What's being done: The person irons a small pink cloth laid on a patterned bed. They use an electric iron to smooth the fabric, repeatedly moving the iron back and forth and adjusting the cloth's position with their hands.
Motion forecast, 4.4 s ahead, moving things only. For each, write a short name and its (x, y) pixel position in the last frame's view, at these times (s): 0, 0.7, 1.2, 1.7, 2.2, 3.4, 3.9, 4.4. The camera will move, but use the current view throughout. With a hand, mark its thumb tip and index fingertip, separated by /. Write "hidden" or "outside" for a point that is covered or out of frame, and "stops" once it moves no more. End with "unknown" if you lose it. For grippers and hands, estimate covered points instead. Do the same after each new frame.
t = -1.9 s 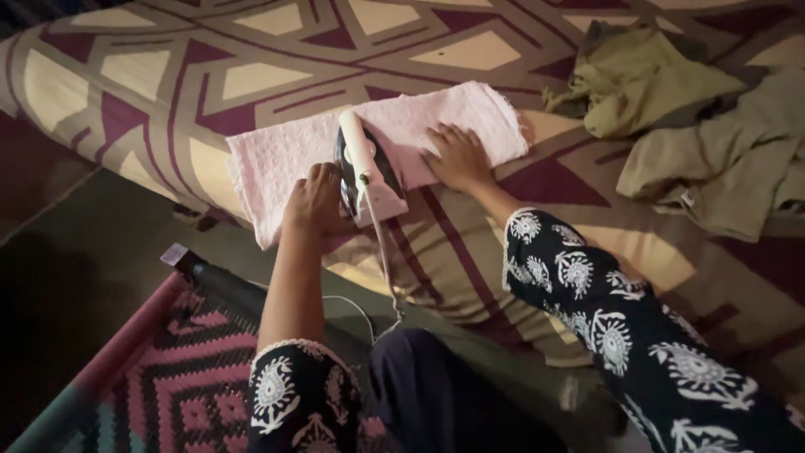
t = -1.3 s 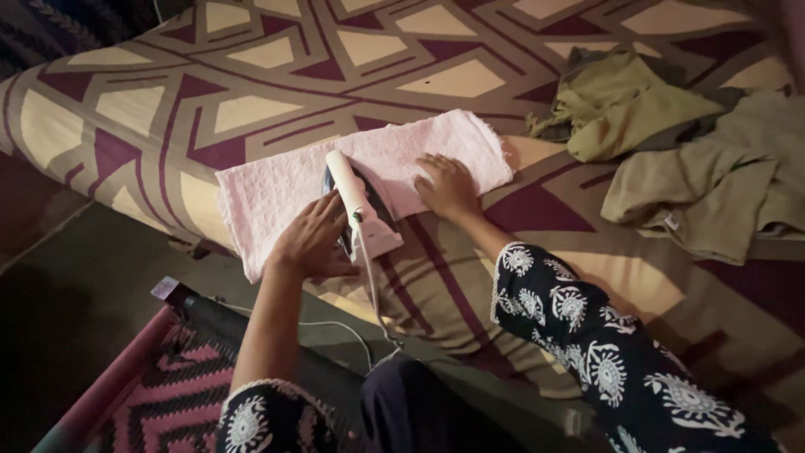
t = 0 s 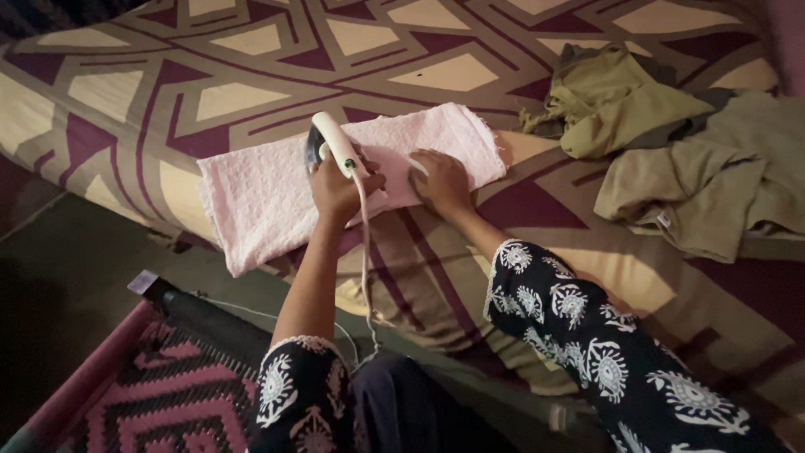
white electric iron: (333, 154) (345, 182) (340, 175) (328, 174) (274, 185) (279, 190) (273, 206) (283, 198)
left hand: (381, 177)/(362, 157) (366, 205)/(354, 191) (364, 191)/(336, 153) (353, 191)/(325, 161) (296, 187)/(264, 165) (307, 202)/(278, 179) (288, 217)/(268, 178) (305, 206)/(270, 177)
right hand: (413, 170)/(414, 155) (416, 167)/(414, 153) (417, 168)/(415, 154) (417, 168)/(415, 155) (413, 171)/(409, 157) (411, 164)/(407, 150) (409, 168)/(411, 161) (375, 171)/(375, 147)

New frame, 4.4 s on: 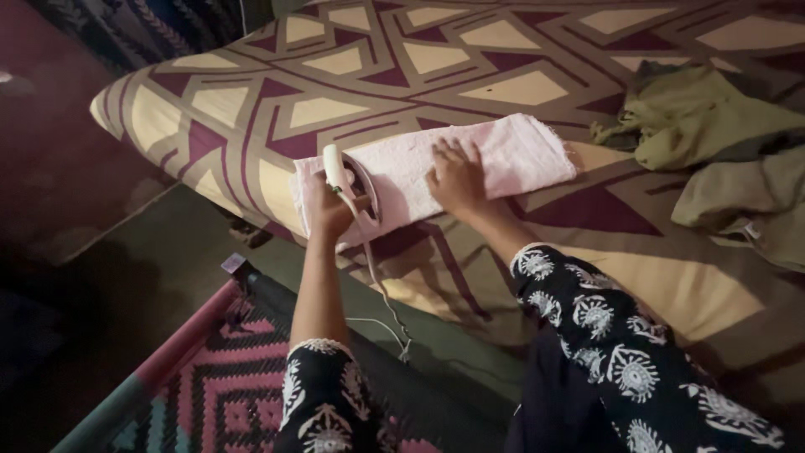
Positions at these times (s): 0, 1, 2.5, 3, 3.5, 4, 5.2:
white electric iron: (348, 191) (324, 186) (301, 188) (304, 200) (297, 196) (302, 189) (374, 161)
left hand: (368, 199)/(339, 171) (335, 204)/(287, 154) (315, 204)/(267, 163) (316, 221)/(266, 173) (307, 221)/(260, 172) (328, 195)/(274, 161) (392, 175)/(348, 131)
right hand: (434, 169)/(436, 146) (410, 187)/(412, 162) (408, 189)/(408, 165) (410, 189)/(410, 165) (409, 187)/(410, 165) (408, 188)/(411, 163) (409, 192)/(407, 172)

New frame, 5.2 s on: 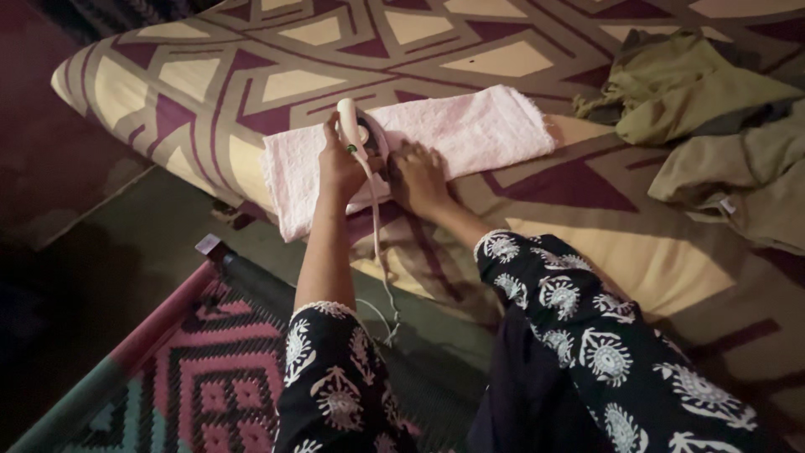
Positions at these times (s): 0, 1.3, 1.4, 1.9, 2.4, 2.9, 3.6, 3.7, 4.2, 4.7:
white electric iron: (361, 145) (360, 156) (359, 159) (345, 157) (338, 155) (335, 167) (320, 161) (319, 164) (289, 182) (286, 179)
left hand: (380, 159)/(333, 113) (371, 179)/(328, 119) (367, 181)/(329, 120) (355, 177)/(301, 125) (360, 173)/(305, 125) (344, 197)/(308, 137) (340, 181)/(297, 148) (338, 186)/(295, 152) (301, 211)/(266, 178) (295, 188)/(265, 172)

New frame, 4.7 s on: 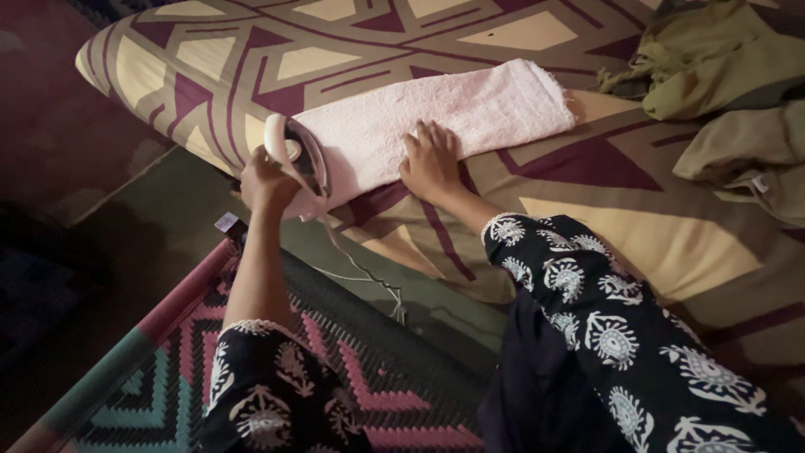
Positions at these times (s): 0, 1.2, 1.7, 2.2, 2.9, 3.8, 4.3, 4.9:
white electric iron: (296, 160) (388, 119) (383, 122) (398, 125) (452, 99) (424, 114) stops
left hand: (305, 168)/(274, 153) (395, 150)/(364, 103) (377, 195)/(361, 146) (366, 206)/(363, 176) (366, 208)/(362, 183) (361, 195)/(355, 180) (359, 192)/(353, 178) (361, 188)/(356, 179)
right hand: (408, 160)/(409, 135) (383, 192)/(383, 133) (381, 182)/(399, 114) (394, 163)/(405, 113) (413, 138)/(449, 92) (397, 152)/(416, 122) (395, 158)/(412, 129) (392, 157)/(411, 129)

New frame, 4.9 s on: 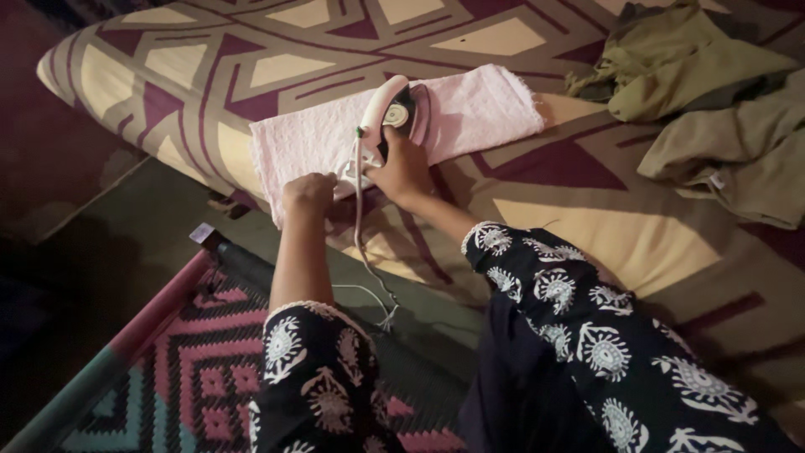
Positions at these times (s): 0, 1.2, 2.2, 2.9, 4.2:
white electric iron: (391, 126) (383, 136) (384, 133) (374, 137) (374, 143)
left hand: (335, 199)/(329, 190) (336, 212)/(333, 216) (323, 215)/(333, 209) (332, 197)/(318, 196) (322, 222)/(316, 219)
right hand: (363, 168)/(382, 139) (354, 182)/(372, 155) (354, 167)/(370, 145) (345, 176)/(363, 157) (350, 183)/(371, 160)

